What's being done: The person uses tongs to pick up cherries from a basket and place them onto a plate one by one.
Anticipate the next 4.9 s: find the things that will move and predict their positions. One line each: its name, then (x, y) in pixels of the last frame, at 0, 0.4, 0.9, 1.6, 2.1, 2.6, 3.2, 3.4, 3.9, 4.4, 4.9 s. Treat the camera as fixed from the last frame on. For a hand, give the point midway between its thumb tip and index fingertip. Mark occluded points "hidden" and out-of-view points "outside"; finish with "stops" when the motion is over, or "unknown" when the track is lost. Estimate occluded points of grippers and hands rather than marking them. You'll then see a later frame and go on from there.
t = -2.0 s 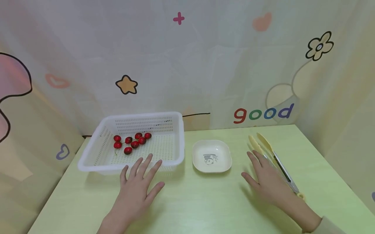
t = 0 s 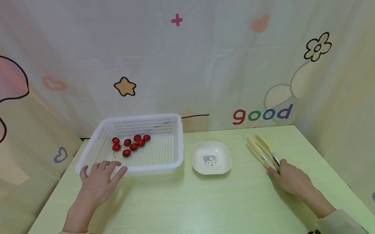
yellow and metal tongs: (272, 163) (271, 160) (266, 155) (253, 149) (241, 142) (228, 135) (209, 132) (202, 131) (185, 129) (174, 129) (168, 131)
right hand: (270, 166) (270, 162) (261, 152) (249, 146) (239, 140) (227, 134) (209, 132) (203, 132) (187, 129) (178, 131) (173, 134)

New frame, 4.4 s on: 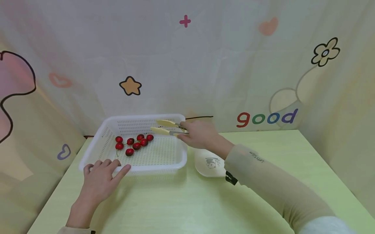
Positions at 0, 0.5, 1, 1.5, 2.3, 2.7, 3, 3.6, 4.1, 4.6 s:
yellow and metal tongs: (178, 130) (172, 132) (168, 136) (165, 136) (165, 138) (165, 138) (164, 137) (168, 133) (171, 133) (175, 135)
red cherry: (150, 138) (150, 138) (150, 138) (150, 138) (151, 137) (151, 137) (150, 136) (148, 130) stops
right hand: (182, 132) (177, 134) (174, 139) (172, 140) (171, 141) (171, 141) (171, 142) (173, 136) (175, 135) (180, 136)

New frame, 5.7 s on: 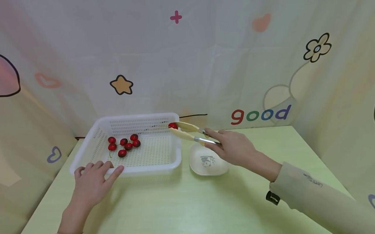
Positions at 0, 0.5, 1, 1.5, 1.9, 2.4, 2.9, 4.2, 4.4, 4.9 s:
yellow and metal tongs: (203, 136) (216, 139) (225, 144) (228, 153) (228, 155) (228, 155) (229, 151) (196, 144) (188, 146) (175, 143)
red cherry: (173, 127) (187, 128) (197, 132) (201, 144) (202, 148) (202, 150) stops
right hand: (205, 138) (218, 139) (227, 144) (229, 152) (229, 155) (229, 154) (229, 151) (199, 144) (192, 146) (180, 144)

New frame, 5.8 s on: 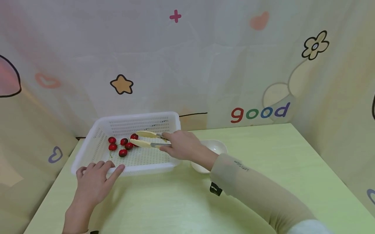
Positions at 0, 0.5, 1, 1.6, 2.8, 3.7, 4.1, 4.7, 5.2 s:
yellow and metal tongs: (159, 141) (154, 138) (153, 141) (152, 144) (155, 140) (167, 141) (174, 138) (196, 136) (212, 140)
red cherry: (137, 144) (137, 144) (137, 144) (136, 144) (135, 138) (143, 136) (148, 132) (168, 126) (186, 128)
right hand: (165, 143) (160, 142) (160, 145) (160, 150) (161, 143) (173, 143) (178, 140) (197, 137) (215, 140)

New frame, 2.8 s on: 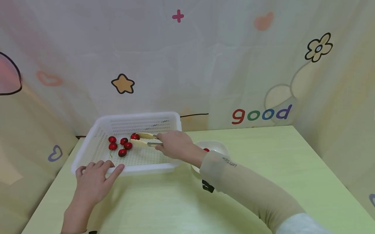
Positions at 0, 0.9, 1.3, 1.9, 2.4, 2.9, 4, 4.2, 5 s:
yellow and metal tongs: (155, 140) (167, 141) (174, 139) (196, 137) (213, 141) (225, 152) (229, 164) (228, 164) (219, 150)
red cherry: (135, 138) (144, 137) (149, 133) (169, 126) (187, 129) (198, 141) (207, 158) (213, 163) (210, 163)
right hand: (162, 143) (173, 143) (179, 141) (198, 138) (216, 141) (226, 151) (229, 163) (228, 163) (220, 151)

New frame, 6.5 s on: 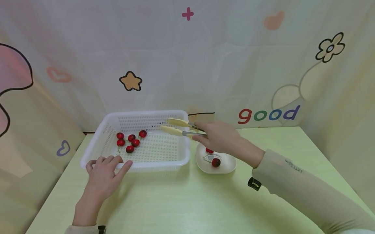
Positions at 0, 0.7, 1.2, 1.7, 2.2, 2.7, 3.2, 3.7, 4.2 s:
yellow and metal tongs: (191, 130) (172, 130) (164, 128) (160, 132) (159, 133) (160, 133) (162, 129) (164, 125) (172, 126)
red cherry: (142, 134) (142, 134) (142, 134) (142, 134) (142, 134) (143, 132) (144, 128) (143, 122) (149, 121)
right hand: (195, 134) (176, 133) (169, 133) (167, 137) (165, 137) (166, 137) (168, 134) (168, 128) (175, 127)

